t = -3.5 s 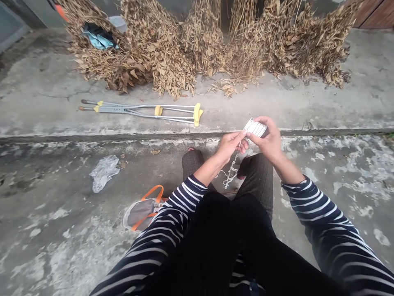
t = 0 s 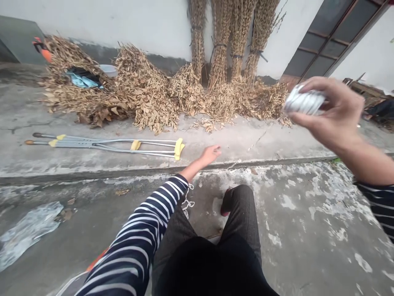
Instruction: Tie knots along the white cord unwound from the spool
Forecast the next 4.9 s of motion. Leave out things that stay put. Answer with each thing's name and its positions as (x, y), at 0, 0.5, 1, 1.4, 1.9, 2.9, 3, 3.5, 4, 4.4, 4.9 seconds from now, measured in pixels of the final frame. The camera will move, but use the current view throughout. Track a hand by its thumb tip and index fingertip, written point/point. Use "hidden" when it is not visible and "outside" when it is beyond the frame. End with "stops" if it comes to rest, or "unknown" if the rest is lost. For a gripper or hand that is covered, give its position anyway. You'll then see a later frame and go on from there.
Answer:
white cord spool: (304, 101) (257, 129) (253, 132) (262, 124) (249, 136) (242, 147) (242, 146) (243, 144) (232, 157) (228, 164) (231, 163)
loose white cord: (188, 196) (235, 160) (234, 158) (214, 178) (236, 148) (225, 164) (227, 154) (225, 161) (214, 184) (211, 193) (222, 192)
left hand: (221, 153)/(221, 149) (246, 142)/(246, 142) (242, 148)/(242, 148) (223, 174)/(221, 176) (244, 147)/(244, 138) (228, 155)/(230, 157) (228, 155)/(229, 157) (224, 165)/(228, 166) (224, 164)/(227, 166) (224, 164)/(226, 168) (229, 174)/(229, 181)
right hand: (293, 111)/(300, 91) (250, 131)/(255, 118) (248, 132)/(251, 121) (256, 124)/(261, 114) (244, 134)/(248, 125) (237, 148)/(242, 135) (237, 148)/(242, 136) (237, 148)/(243, 138) (227, 162)/(227, 153) (223, 167)/(223, 160) (230, 168)/(226, 162)

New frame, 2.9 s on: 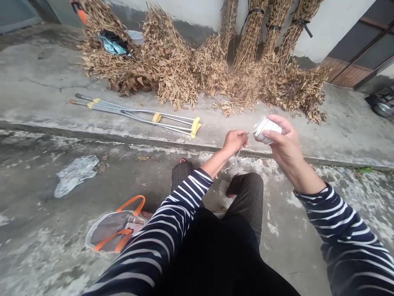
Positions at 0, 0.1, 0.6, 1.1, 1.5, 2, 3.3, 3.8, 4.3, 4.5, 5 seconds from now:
white cord spool: (267, 132) (267, 130) (267, 130) (251, 142) (245, 148) (248, 148) (273, 157) (268, 151) (260, 150) (257, 149) (256, 150)
loose white cord: (241, 148) (245, 138) (241, 146) (228, 165) (224, 172) (235, 174) (215, 168) (226, 182) (220, 181) (221, 180) (222, 174)
left hand: (246, 140)/(248, 142) (245, 140)/(246, 142) (239, 149)/(244, 151) (241, 147)/(244, 150) (242, 148)/(243, 152) (245, 158)/(244, 165) (222, 142)/(223, 137) (254, 160)/(255, 154) (245, 159)/(249, 162) (244, 159)/(244, 161) (242, 148)/(238, 152)
right hand: (262, 132)/(269, 119) (261, 132)/(269, 119) (259, 133)/(268, 123) (245, 147)/(246, 137) (240, 151)/(240, 144) (246, 153)/(243, 147) (273, 164)/(265, 154) (268, 161)/(262, 148) (261, 159)/(256, 146) (258, 157)/(254, 144) (257, 160)/(250, 148)

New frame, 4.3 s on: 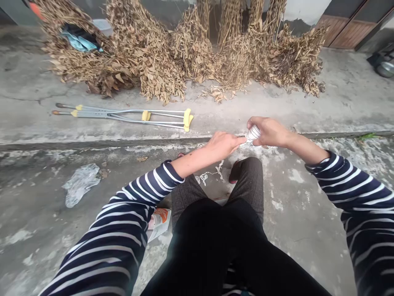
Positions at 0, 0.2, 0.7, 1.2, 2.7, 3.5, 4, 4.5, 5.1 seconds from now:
white cord spool: (253, 133) (250, 133) (248, 133) (244, 136) (241, 137) (240, 140) (249, 133) (249, 136) (251, 137)
loose white cord: (217, 170) (218, 169) (217, 164) (215, 165) (215, 166) (215, 169) (222, 161) (219, 167) (217, 166)
left hand: (238, 145)/(243, 147) (238, 145)/(238, 147) (234, 133)/(230, 138) (231, 132)/(230, 135) unknown
right hand: (255, 142)/(249, 130) (252, 140)/(247, 128) (250, 144)/(243, 133) (244, 146)/(238, 132) (239, 137)/(242, 129) (239, 140)/(241, 132) (250, 133)/(250, 123) (250, 135)/(248, 126) (256, 134)/(251, 131)

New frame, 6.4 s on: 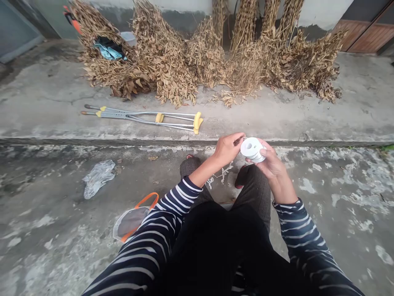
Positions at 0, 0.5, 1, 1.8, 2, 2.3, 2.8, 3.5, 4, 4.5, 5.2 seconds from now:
white cord spool: (253, 150) (249, 157) (252, 162) (253, 165) (255, 165) (266, 167) (281, 162) hidden hidden (330, 131) (288, 144)
loose white cord: (223, 172) (223, 175) (222, 174) (221, 173) (219, 174) (220, 172) (224, 176) (209, 165) hidden hidden (242, 177)
left hand: (243, 140)/(244, 143) (240, 143)/(244, 144) (247, 148)/(248, 150) (249, 142)/(251, 147) (250, 135)/(253, 140) (247, 140)/(254, 140) (262, 156)/(260, 156) (214, 157)/(212, 160) unknown
right hand: (256, 150)/(250, 141) (253, 161)/(249, 146) (256, 173)/(252, 152) (261, 174)/(255, 154) (262, 175)/(257, 157) (274, 173)/(266, 155) (290, 155)/(270, 150) unknown

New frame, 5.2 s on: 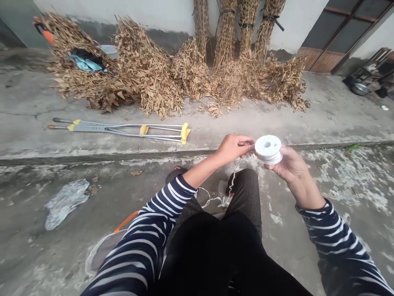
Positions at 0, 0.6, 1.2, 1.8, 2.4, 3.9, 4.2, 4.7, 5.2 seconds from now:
white cord spool: (268, 150) (251, 163) (249, 160) (246, 149) (243, 154) (236, 147) (233, 151) stops
loose white cord: (231, 184) (219, 187) (215, 188) (212, 189) (210, 188) (210, 190) (211, 190) (213, 188) (215, 187)
left hand: (258, 148)/(255, 148) (244, 142)/(246, 145) (233, 144)/(239, 146) (234, 146)/(235, 151) (222, 147)/(227, 148) (222, 158)/(225, 160) (219, 158)/(220, 161) (222, 166)/(224, 167) (228, 158)/(229, 165)
right hand: (275, 148)/(264, 142) (252, 172)/(249, 155) (253, 168)/(248, 150) (251, 153)/(244, 143) (247, 161)/(244, 146) (232, 151)/(238, 141) (233, 151)/(235, 144) (229, 155)/(233, 146) (229, 158)/(232, 149)

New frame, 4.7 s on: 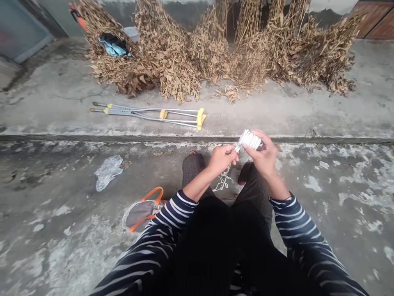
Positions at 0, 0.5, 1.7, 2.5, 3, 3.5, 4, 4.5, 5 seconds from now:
white cord spool: (250, 141) (249, 142) (277, 123) hidden hidden (324, 64) (261, 95) (291, 108) (330, 84)
loose white cord: (224, 177) (226, 176) (227, 174) hidden hidden hidden (211, 178) (219, 169) (199, 158)
left hand: (235, 155)/(238, 157) (243, 148)/(242, 155) (241, 149)/(239, 153) unknown
right hand: (244, 144)/(249, 134) (244, 148)/(247, 138) (268, 129)/(282, 113) unknown

